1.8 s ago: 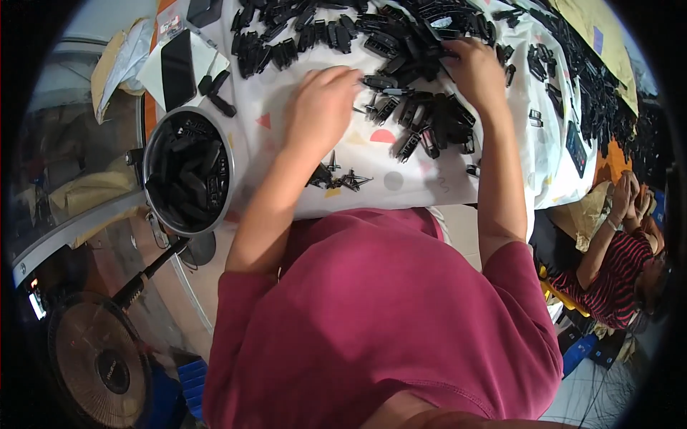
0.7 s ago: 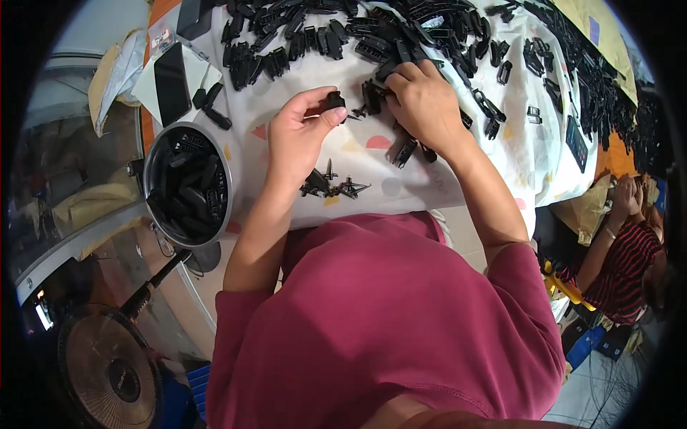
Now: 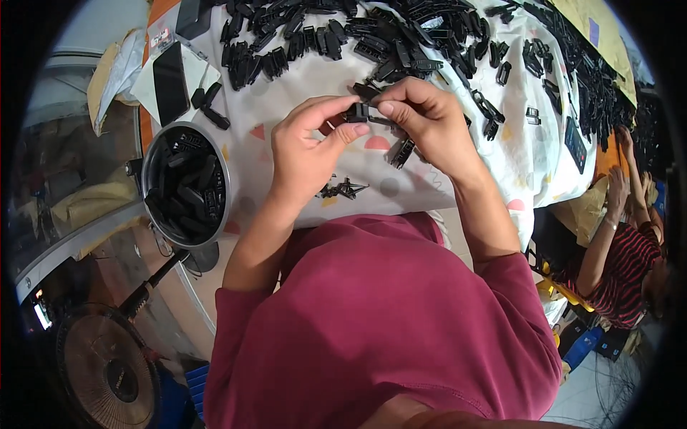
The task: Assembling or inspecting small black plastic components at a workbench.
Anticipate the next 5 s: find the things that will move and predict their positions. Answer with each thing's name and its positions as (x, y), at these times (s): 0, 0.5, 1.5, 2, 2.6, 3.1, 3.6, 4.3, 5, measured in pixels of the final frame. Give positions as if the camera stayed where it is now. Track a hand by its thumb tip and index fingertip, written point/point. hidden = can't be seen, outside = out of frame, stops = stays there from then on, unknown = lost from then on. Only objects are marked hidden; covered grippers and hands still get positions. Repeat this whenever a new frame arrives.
black plastic clip cover: (359, 112) (362, 118) (339, 108) (329, 104) (344, 117) (348, 131) (357, 157) hidden hidden
black plastic clip cover: (366, 91) (366, 91) (376, 87) (355, 92) (377, 104) (377, 115) (384, 127) hidden hidden
black plastic clip frame: hidden hidden hidden (402, 91) (393, 97) (394, 115) (390, 138) hidden hidden
left hand: (359, 124)/(351, 98) (363, 127)/(363, 103) (369, 99)/(367, 92) (357, 100)/(356, 85) (379, 117)/(374, 96) (378, 126)/(373, 104) (368, 111)/(382, 112) (390, 90)/(385, 86) (399, 119)/(395, 82)
right hand: (382, 106)/(379, 107) (382, 128)/(382, 116) (400, 78)/(404, 74) (413, 91)/(418, 86) (416, 76)/(396, 71) (408, 95)/(406, 115) (384, 145)/(391, 147) (483, 108)/(488, 103) (423, 111)/(421, 81)

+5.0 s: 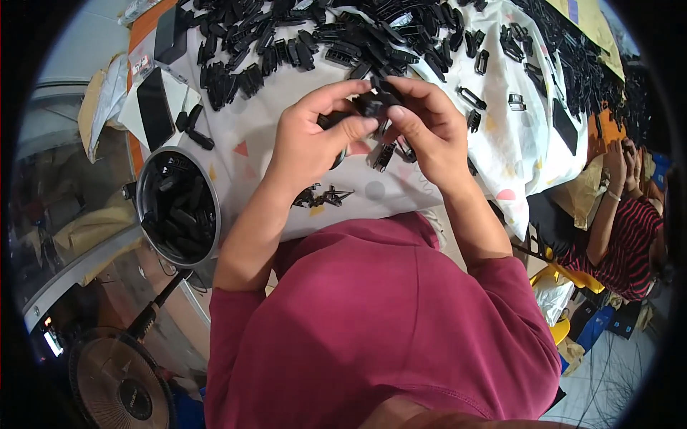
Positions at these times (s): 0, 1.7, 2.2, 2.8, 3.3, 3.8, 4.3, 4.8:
black plastic clip cover: hidden hidden (400, 96) (391, 107) (387, 110) (378, 113) (386, 100) (394, 98)
black plastic clip frame: (470, 98) (471, 95) (452, 98) (413, 108) (408, 114) (392, 118) (392, 109) (395, 108)
left hand: (372, 123)/(365, 85) (167, 178)/(153, 173) (394, 101)/(384, 92) (384, 115)/(382, 102) (390, 126)/(384, 98) (381, 115)/(384, 100) (367, 93)/(378, 85) (367, 85)/(382, 76)
right hand: (395, 111)/(391, 81) (474, 99)/(476, 89) (456, 85)/(454, 72) (427, 102)/(416, 99) (423, 106)/(413, 104) (393, 124)/(392, 119) (385, 116)/(390, 102) (393, 117)/(398, 103)

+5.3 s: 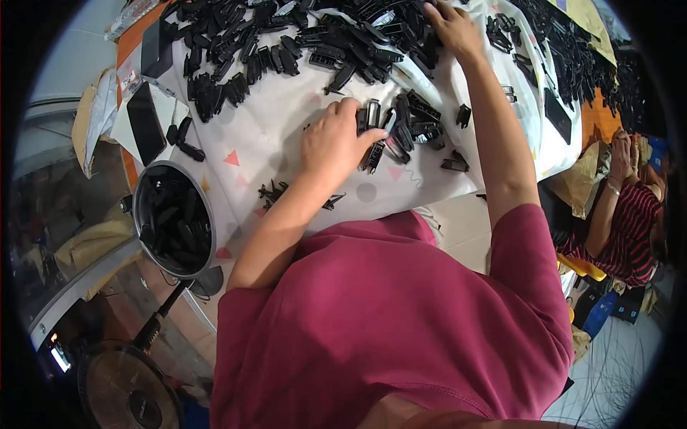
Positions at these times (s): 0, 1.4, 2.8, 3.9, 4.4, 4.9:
black plastic clip cover: (363, 119) (333, 116) hidden hidden hidden hidden
black plastic clip cover: hidden hidden (333, 101) (344, 118) hidden hidden
black plastic clip frame: hidden hidden (374, 90) (373, 121) hidden hidden
left hand: (364, 122)/(348, 104) (337, 131)/(325, 107) (333, 113)/(322, 92) (346, 118)/(353, 105) (171, 194)/(158, 186) (290, 203)/(292, 186)
right hand: (431, 10)/(445, 4) (371, 124)/(353, 96) (363, 104)/(373, 100) (371, 135)/(363, 113) (381, 104)/(378, 95) (390, 103)/(386, 89)

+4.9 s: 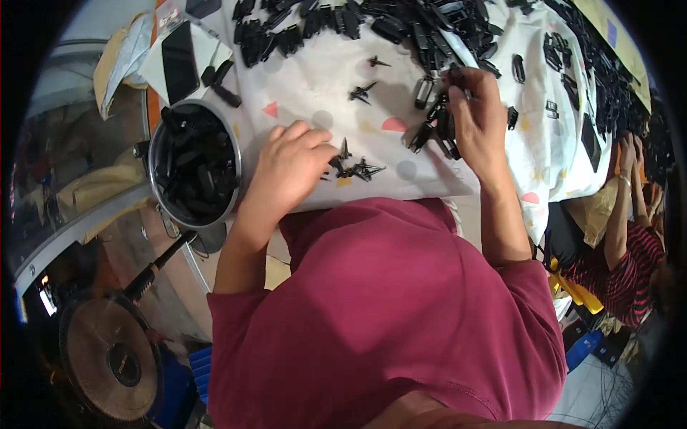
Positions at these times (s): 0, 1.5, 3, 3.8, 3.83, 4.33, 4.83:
black plastic clip: (457, 79) (407, 127) (368, 85) (387, 111) (387, 102) hidden hidden
black plastic clip cover: hidden hidden (408, 76) (413, 93) (406, 88) hidden hidden
black plastic clip frame: hidden hidden (433, 81) (421, 103) (409, 96) hidden hidden
black plastic clip cover: hidden hidden hidden hidden hidden (410, 34) (417, 72)
left hand: (328, 165)/(333, 147) (392, 117)/(397, 104) (420, 99)/(410, 61) (396, 73)/(402, 71) (398, 62)/(401, 60) (411, 45)/(403, 38) (422, 87)/(420, 60)
right hand: (454, 87)/(452, 73) (411, 139)/(414, 128) (440, 99)/(440, 68) (416, 111)/(430, 80) (421, 103)/(437, 71) (462, 90)/(472, 86) (460, 80)/(439, 62)

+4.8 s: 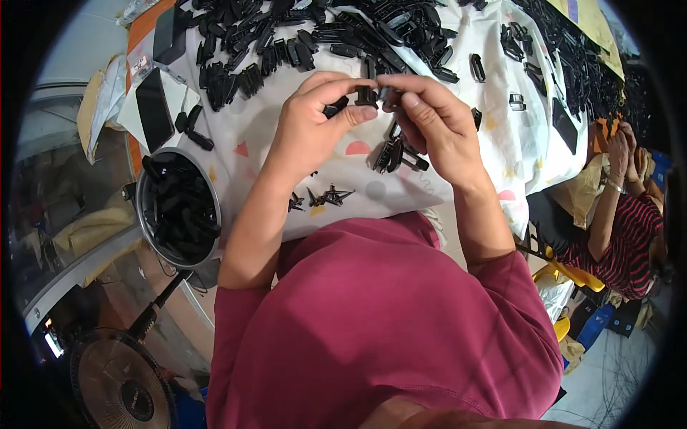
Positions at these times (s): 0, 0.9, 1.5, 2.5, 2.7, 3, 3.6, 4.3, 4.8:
black plastic clip cover: (366, 95) (377, 115) (367, 129) (339, 95) hidden hidden hidden hidden hidden
black plastic clip frame: (390, 98) (403, 117) (383, 137) hidden hidden hidden hidden hidden hidden
black plastic clip cover: hidden hidden hidden hidden hidden (385, 83) (306, 84) (330, 91) (356, 102)
black plastic clip frame: hidden hidden hidden hidden hidden hidden (348, 83) (352, 92) (373, 106)
left hand: (372, 110)/(368, 82) (378, 129)/(374, 104) (371, 129)/(376, 116) (343, 66)/(342, 60) (377, 74)/(386, 62) (368, 83)/(369, 83) (308, 86)/(303, 76) (330, 104)/(322, 83) (347, 109)/(351, 88)
right hand: (406, 97)/(384, 82) (417, 105)/(412, 110) (376, 143)/(378, 123) (424, 84)/(425, 77) (416, 76)/(419, 70) (411, 88)/(413, 76) (364, 84)/(348, 68) (371, 102)/(350, 74) (368, 123)/(366, 96)

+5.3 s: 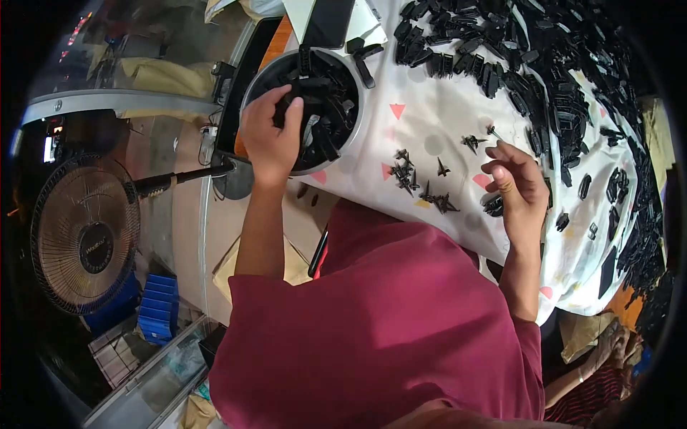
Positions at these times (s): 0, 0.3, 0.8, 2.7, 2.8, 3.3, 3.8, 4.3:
black plastic clip cover: hidden hidden hidden (486, 201) (486, 201) (483, 200) (506, 190) (512, 188)
black plastic clip frame: hidden hidden hidden (499, 200) (502, 204) (511, 209) (519, 187) (523, 201)
left hand: (299, 102)/(292, 89) (246, 123)/(239, 119) (257, 143)/(251, 125) (497, 183)/(496, 173) (495, 188)/(494, 173) (477, 209)/(473, 188) (501, 195)/(503, 179) (507, 191)/(515, 172)
right hand: (495, 166)/(498, 143) (491, 177)/(492, 159) (484, 178)/(482, 164) (488, 210)/(511, 190) (492, 212)/(513, 194) (520, 219)/(532, 206) (506, 203)/(518, 186) (522, 211)/(536, 191)

